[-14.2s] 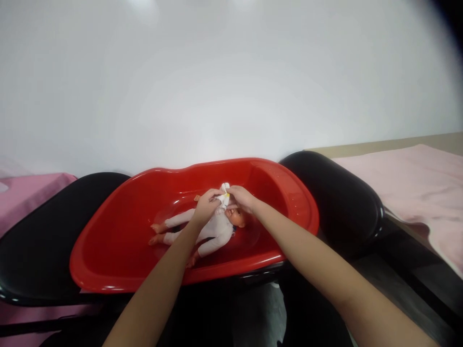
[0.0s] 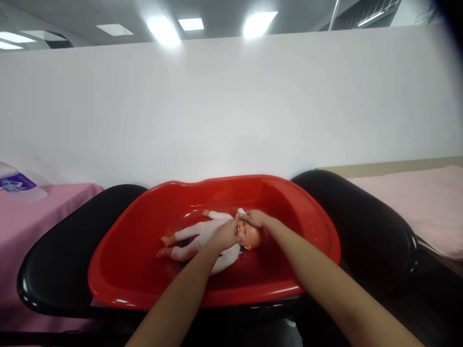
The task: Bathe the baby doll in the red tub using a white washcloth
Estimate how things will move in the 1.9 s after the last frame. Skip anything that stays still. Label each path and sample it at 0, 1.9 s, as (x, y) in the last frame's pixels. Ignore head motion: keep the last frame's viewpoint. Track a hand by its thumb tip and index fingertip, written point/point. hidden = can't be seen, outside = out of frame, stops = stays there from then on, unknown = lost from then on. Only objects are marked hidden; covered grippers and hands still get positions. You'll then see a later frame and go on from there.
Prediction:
white printed washcloth: (241, 214) (242, 230)
right hand: (239, 214)/(244, 222) (250, 242)/(243, 230)

